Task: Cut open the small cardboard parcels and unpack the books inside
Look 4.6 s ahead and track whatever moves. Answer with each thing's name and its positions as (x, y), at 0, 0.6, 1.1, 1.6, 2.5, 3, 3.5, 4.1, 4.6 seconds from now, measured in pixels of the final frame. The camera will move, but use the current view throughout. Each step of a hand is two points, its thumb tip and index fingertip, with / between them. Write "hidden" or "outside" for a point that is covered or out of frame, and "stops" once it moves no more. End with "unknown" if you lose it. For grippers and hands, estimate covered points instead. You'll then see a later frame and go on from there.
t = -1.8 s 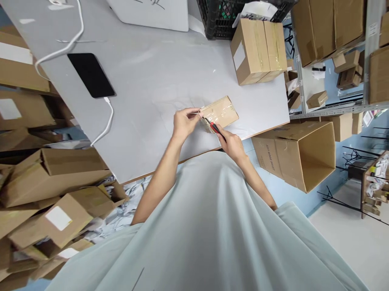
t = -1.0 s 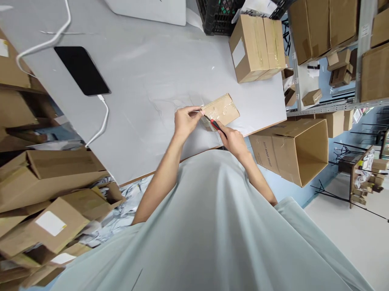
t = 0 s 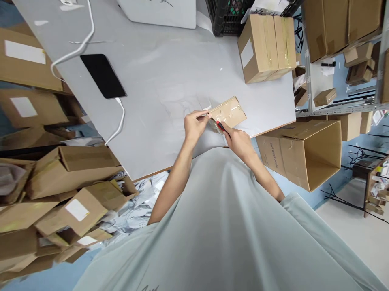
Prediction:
small taped cardboard parcel: (227, 115) (229, 117) (229, 117) (232, 119) (232, 117) (233, 122) (238, 117) stops
red and black utility knife: (222, 129) (222, 131) (224, 133) (227, 135) (240, 134) (239, 121) (256, 123) (252, 124) (252, 119)
left hand: (211, 114)/(211, 113) (213, 117)/(212, 115) (212, 114)/(210, 114) (217, 119)/(214, 119) (218, 118)/(213, 114) (221, 131)/(215, 113) (239, 122)/(233, 109) (248, 127)/(248, 117) (250, 127)/(249, 116)
right hand: (226, 133)/(222, 122) (229, 138)/(225, 127) (229, 140)/(226, 128) (234, 145)/(229, 134) (243, 139)/(237, 128) (240, 123)/(236, 115) (254, 128)/(255, 116) (254, 129)/(253, 119) (252, 127)/(255, 114)

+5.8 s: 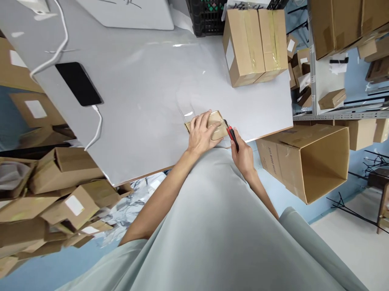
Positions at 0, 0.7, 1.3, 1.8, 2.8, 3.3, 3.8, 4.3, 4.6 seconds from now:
small taped cardboard parcel: (207, 129) (209, 127) (208, 128) (208, 128) (209, 128) (209, 127) (198, 130) (204, 131) (203, 131)
red and black utility knife: (232, 136) (230, 131) (227, 128) (225, 127) (229, 133) (243, 144) (236, 123) (230, 121) (204, 135)
left hand: (224, 138)/(221, 124) (224, 136)/(222, 126) (224, 135)/(223, 124) (225, 135)/(223, 124) (223, 136)/(224, 126) (223, 135)/(222, 123) (192, 147)/(169, 122) (200, 150)/(177, 121) (197, 148)/(183, 122)
right hand: (234, 142)/(234, 128) (232, 139)/(232, 125) (229, 138)/(230, 123) (229, 136)/(230, 119) (231, 143)/(233, 127) (243, 150)/(247, 138) (234, 126)/(233, 127) (229, 125)/(229, 123) (205, 138)/(205, 134)

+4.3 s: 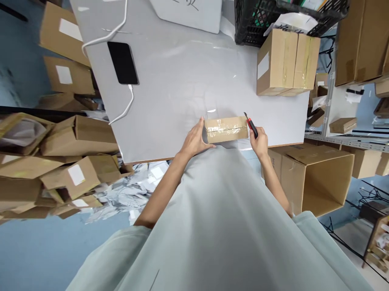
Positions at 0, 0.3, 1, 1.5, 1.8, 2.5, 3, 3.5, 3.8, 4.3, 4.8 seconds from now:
small taped cardboard parcel: (226, 130) (225, 130) (225, 131) (225, 131) (226, 130) (229, 128) (237, 128) (237, 131) (230, 132) stops
red and black utility knife: (252, 126) (227, 134) (217, 134) (214, 134) (226, 132) (267, 140) (269, 140) (251, 135) (243, 134) (225, 141) (219, 142)
left hand: (218, 147)/(204, 116) (216, 144)/(209, 119) (216, 144)/(209, 119) (215, 143)/(208, 120) (214, 143)/(208, 120) (236, 142)/(236, 116) (245, 141)/(243, 114) (233, 134)/(226, 116) (218, 124)/(217, 120) (213, 125)/(218, 122) (217, 126)/(220, 125)
right hand: (251, 129)/(249, 128) (228, 137)/(227, 134) (224, 135)/(224, 134) (218, 138)/(220, 135) (231, 135)/(230, 134) (268, 142)/(267, 141) (269, 141)/(264, 141) (252, 137)/(247, 136) (242, 137)/(240, 133) (225, 147)/(226, 134) (220, 151)/(225, 138)

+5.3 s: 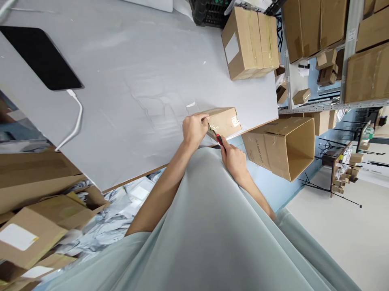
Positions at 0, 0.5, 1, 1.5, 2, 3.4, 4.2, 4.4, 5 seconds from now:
small taped cardboard parcel: (221, 124) (223, 122) (221, 120) (222, 122) (224, 120) (226, 120) (212, 121) (205, 123) (210, 119)
red and black utility knife: (219, 140) (223, 143) (220, 135) (223, 135) (228, 129) (240, 115) (246, 117) stops
left hand: (206, 118)/(211, 117) (209, 118)/(210, 115) (206, 115)/(204, 110) (208, 117)/(205, 115) (210, 117)/(206, 115) (210, 122)/(201, 115) unknown
right hand: (223, 148)/(222, 136) (226, 149)/(223, 137) (222, 141)/(219, 130) (230, 145)/(220, 133) (232, 136)/(224, 127) (241, 120)/(241, 116) (220, 128)/(214, 122) (215, 136)/(209, 124) (213, 137)/(209, 133)

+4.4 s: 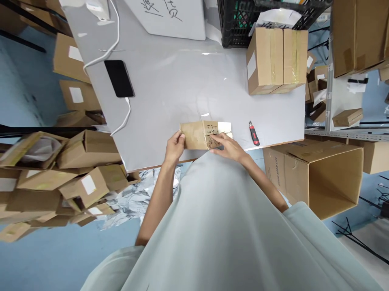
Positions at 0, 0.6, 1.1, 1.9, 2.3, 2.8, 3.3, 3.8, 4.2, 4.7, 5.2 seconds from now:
small taped cardboard parcel: (205, 135) (213, 131) (216, 127) (224, 124) (224, 125) (224, 126) (223, 126) (225, 126) (226, 126) (225, 123) (214, 125)
red and black utility knife: (254, 134) (254, 134) (252, 127) (255, 131) (243, 132) (242, 128) (242, 132) (244, 136) (245, 134) (258, 127) (255, 127)
left hand: (187, 133)/(188, 133) (192, 128)/(194, 126) (203, 132)/(196, 125) (234, 112)/(234, 110) (237, 110)/(233, 110) (237, 111)/(233, 111) (238, 112)/(237, 112) (238, 113)/(236, 113) (239, 113)/(237, 113) (242, 133)/(237, 108) (220, 140)/(215, 109)
right hand: (212, 149)/(209, 137) (211, 150)/(208, 145) (240, 135)/(240, 120) (252, 138)/(253, 127) (244, 137)/(244, 125) (242, 136)/(246, 124) (245, 141)/(247, 130) (245, 143)/(246, 131) (248, 143)/(248, 131) (257, 133)/(261, 128) (255, 133)/(258, 127)

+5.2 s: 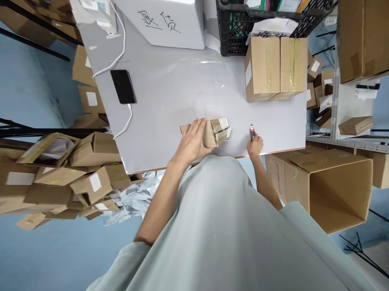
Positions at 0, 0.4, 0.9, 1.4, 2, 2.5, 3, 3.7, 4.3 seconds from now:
small taped cardboard parcel: (207, 133) (189, 136) (202, 136) (201, 139) (201, 135) (203, 134) (203, 138) stops
crumpled white packing paper: hidden hidden hidden (196, 140) (196, 140) (196, 140) (196, 140) (208, 139) (210, 137)
left hand: (212, 149)/(207, 119) (175, 154)/(163, 128) unknown
right hand: (252, 141)/(256, 134) (224, 131)/(223, 128) (225, 136)/(224, 134) (221, 135)/(219, 125) (221, 117)/(222, 111) (213, 139)/(214, 124) (230, 139)/(230, 130) (217, 137)/(212, 133) (219, 142)/(217, 127)

